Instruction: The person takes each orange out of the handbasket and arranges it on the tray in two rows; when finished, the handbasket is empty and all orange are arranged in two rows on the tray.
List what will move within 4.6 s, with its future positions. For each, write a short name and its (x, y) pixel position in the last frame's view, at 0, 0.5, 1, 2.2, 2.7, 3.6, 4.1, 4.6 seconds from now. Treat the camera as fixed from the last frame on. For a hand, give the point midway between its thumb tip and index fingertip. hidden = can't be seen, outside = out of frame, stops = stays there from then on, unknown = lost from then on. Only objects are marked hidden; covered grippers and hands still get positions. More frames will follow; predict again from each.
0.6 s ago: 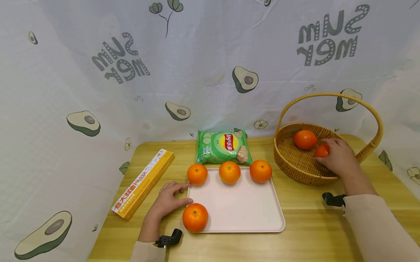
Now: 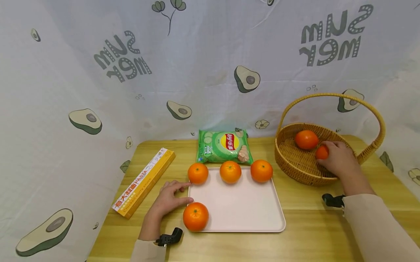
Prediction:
orange: (324, 153) (323, 152) (322, 150) (311, 146) (294, 152) (262, 171) (244, 188) (236, 205)
right hand: (331, 152) (331, 152) (330, 149) (320, 143) (304, 150) (270, 172) (252, 191) (243, 206)

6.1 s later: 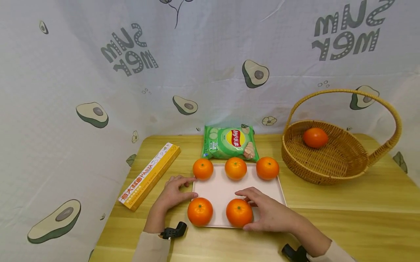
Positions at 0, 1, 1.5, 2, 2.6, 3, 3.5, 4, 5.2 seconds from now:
orange: (316, 138) (316, 138) (316, 138) (316, 138) (313, 137) (312, 137) (315, 137) (315, 134) (295, 157)
right hand: (247, 212) (307, 153) (323, 143) (326, 142) (325, 138) (323, 138) (325, 136) (325, 135) (305, 159)

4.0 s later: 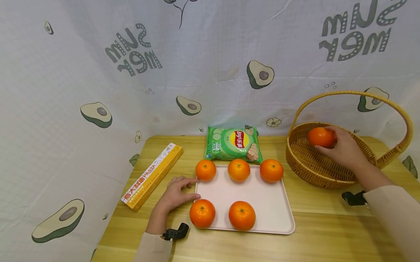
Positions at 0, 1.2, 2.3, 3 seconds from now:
orange: (322, 138) (300, 162) (281, 210) hidden
right hand: (331, 138) (310, 162) (290, 211) unknown

